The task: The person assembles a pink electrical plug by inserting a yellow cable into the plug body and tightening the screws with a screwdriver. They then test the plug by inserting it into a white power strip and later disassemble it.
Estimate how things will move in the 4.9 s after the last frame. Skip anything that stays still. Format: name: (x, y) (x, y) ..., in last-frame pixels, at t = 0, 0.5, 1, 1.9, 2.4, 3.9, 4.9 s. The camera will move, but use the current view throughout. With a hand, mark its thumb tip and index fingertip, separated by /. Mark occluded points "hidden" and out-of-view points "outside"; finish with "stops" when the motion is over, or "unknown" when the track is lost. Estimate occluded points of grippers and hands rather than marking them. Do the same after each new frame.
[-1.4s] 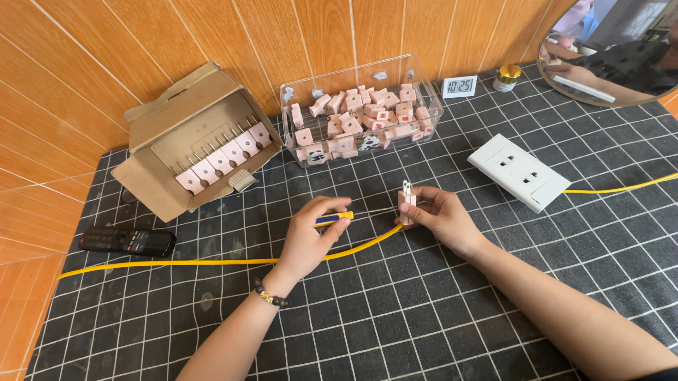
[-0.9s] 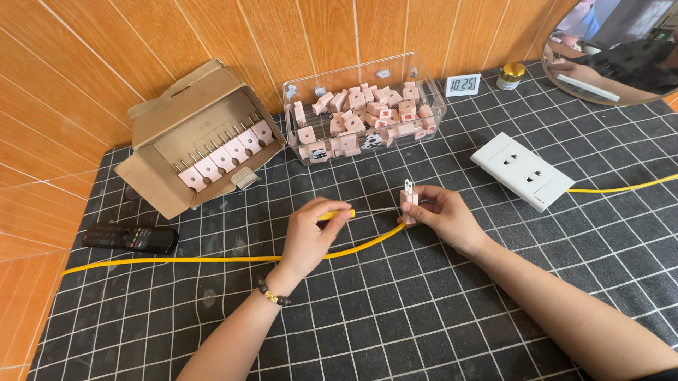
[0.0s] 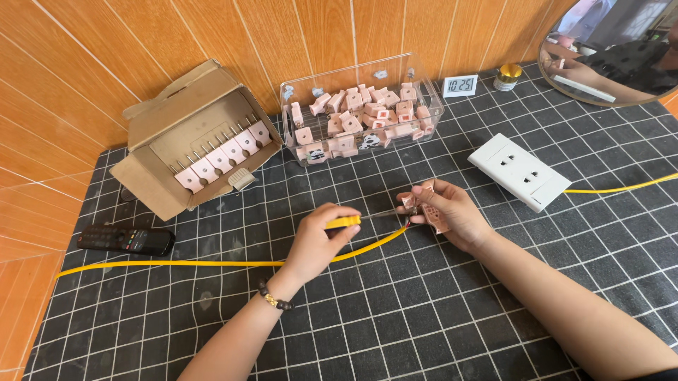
yellow and blue screwdriver: (350, 221) (371, 254) (367, 248) (364, 250) (364, 252) (369, 251) (355, 225)
yellow cable with metal prongs: (362, 250) (387, 244) (384, 238) (384, 238) (384, 238) (385, 238) (370, 239)
pink plug shell half: (409, 201) (437, 189) (436, 190) (442, 172) stops
pink plug shell half: (434, 216) (437, 221) (451, 216) (470, 203) stops
left hand: (357, 225)/(359, 212) (367, 258)/(372, 246) (369, 254)/(370, 242) (369, 255)/(369, 240) (368, 256)/(369, 242) (367, 255)/(371, 240) (359, 231)/(359, 216)
right hand: (411, 184)/(415, 193) (418, 181)/(418, 184) (439, 167)/(432, 172) (394, 250)/(394, 238) (404, 229)/(405, 228) (412, 202)/(410, 196) (413, 203)/(406, 197)

